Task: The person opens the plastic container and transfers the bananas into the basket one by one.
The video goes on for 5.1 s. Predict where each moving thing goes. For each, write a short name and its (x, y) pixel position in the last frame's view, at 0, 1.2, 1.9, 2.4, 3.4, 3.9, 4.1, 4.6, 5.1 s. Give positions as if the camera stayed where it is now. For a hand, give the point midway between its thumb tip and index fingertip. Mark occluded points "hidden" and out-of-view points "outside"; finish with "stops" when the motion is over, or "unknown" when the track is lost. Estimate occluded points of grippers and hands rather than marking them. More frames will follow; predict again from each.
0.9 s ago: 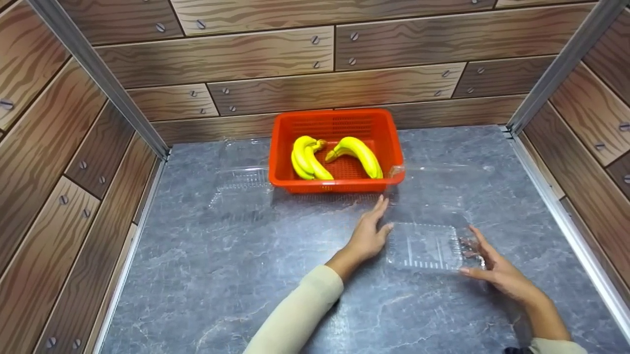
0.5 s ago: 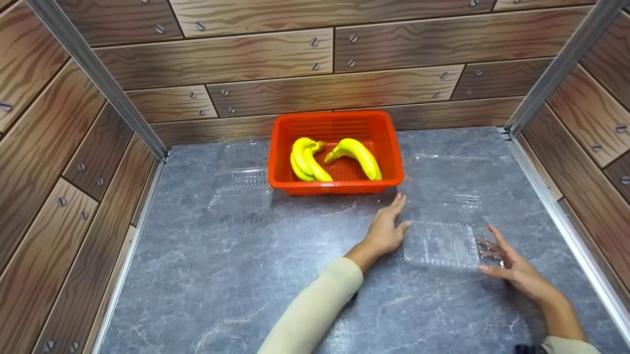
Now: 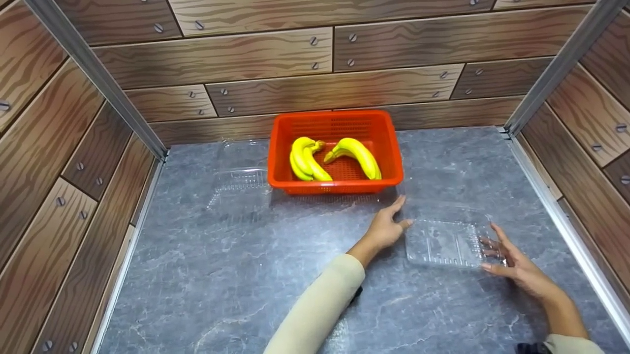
clear plastic clamshell container: (445, 232) (441, 219) (436, 206) (434, 193) (431, 185) stops
left hand: (414, 211) (416, 220) (415, 218) (414, 206) (410, 200) stops
right hand: (492, 246) (490, 233) (485, 219) (478, 208) stops

